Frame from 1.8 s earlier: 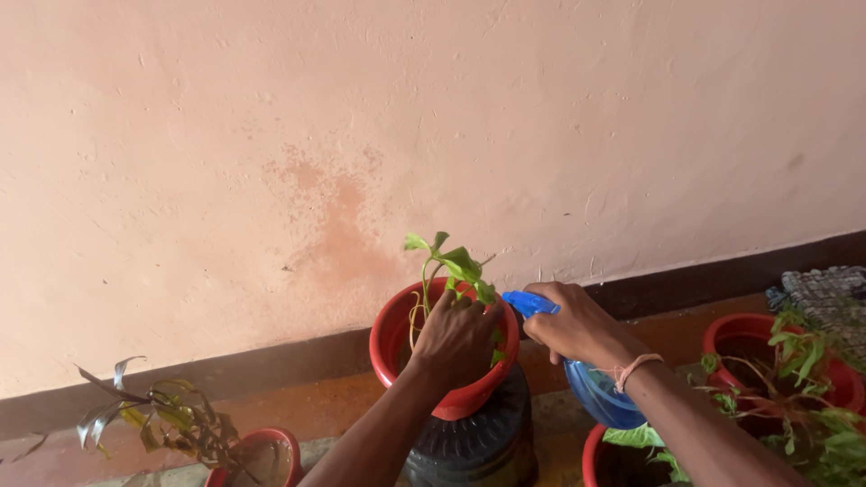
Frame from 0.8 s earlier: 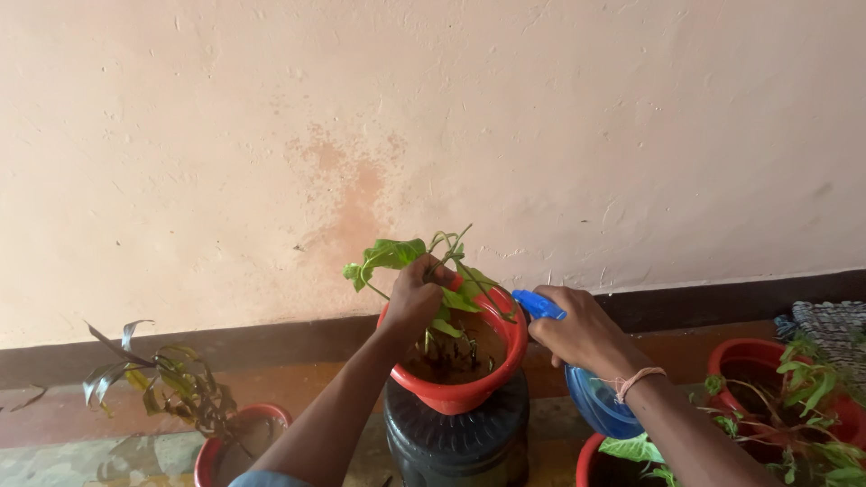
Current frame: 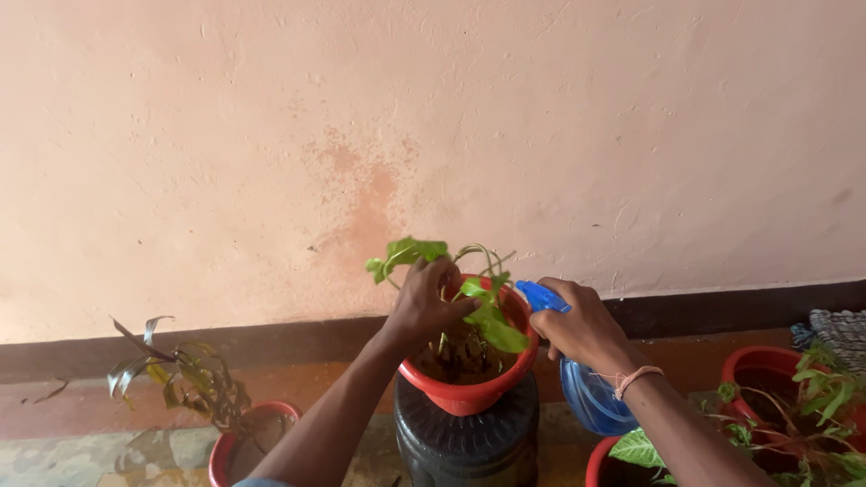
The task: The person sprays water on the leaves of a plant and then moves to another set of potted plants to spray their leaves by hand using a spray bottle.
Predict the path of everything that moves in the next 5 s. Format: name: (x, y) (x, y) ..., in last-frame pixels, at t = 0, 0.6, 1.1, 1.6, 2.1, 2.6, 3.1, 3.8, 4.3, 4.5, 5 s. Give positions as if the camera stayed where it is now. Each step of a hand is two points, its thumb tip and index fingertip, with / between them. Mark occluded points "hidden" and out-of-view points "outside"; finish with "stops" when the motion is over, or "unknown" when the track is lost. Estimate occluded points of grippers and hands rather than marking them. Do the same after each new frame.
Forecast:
blue spray bottle: (582, 368) (579, 368) (587, 368) (573, 365) (561, 378) (557, 364) (550, 356) (541, 383) (502, 388) (501, 381) (525, 376)
red pot with broad-leaved green plant: (464, 337) (461, 328) (445, 324) (450, 317) (440, 322) (448, 322) (457, 316) (441, 328) (430, 335) (432, 333) (441, 332)
left hand: (472, 303)/(449, 289) (512, 390)/(498, 381) (405, 359)/(421, 341) (480, 348)/(450, 321) (462, 304)/(458, 299) (458, 304)/(445, 283) (454, 311)/(441, 293) (437, 310)/(440, 304) (430, 312)/(437, 309) (430, 311)/(435, 308) (434, 309)/(438, 302)
right hand: (540, 321)/(528, 307) (536, 315)/(529, 319) (544, 333)/(525, 323) (529, 333)/(513, 299) (516, 335)/(518, 329) (522, 313)/(514, 308) (517, 302)/(502, 281) (496, 334)/(481, 309) (464, 336)/(449, 334) (457, 335)/(446, 331) (487, 327)/(481, 326)

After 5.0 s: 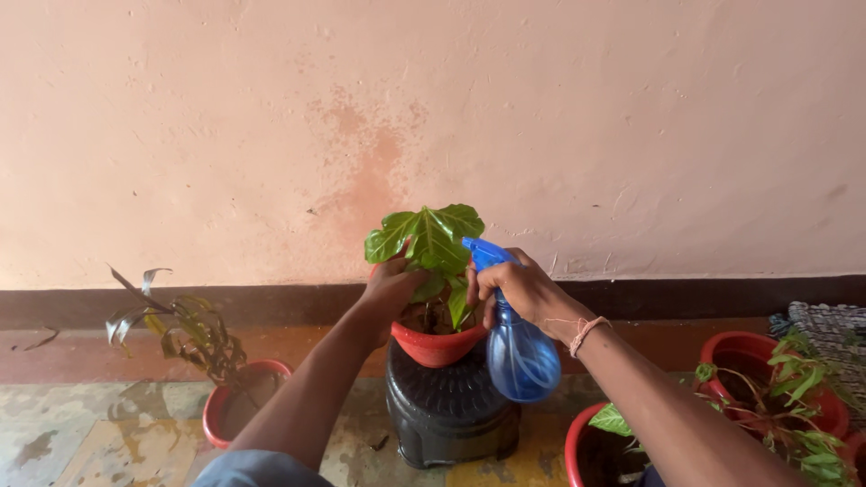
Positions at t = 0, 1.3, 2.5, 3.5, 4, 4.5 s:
blue spray bottle: (516, 335) (530, 346) (544, 343) (548, 344) (541, 334) (552, 342)
right hand: (482, 287)/(476, 286) (487, 292)/(480, 294) (500, 295)/(491, 265) (502, 299)/(496, 272) (501, 282)/(497, 261) (505, 297)/(503, 281)

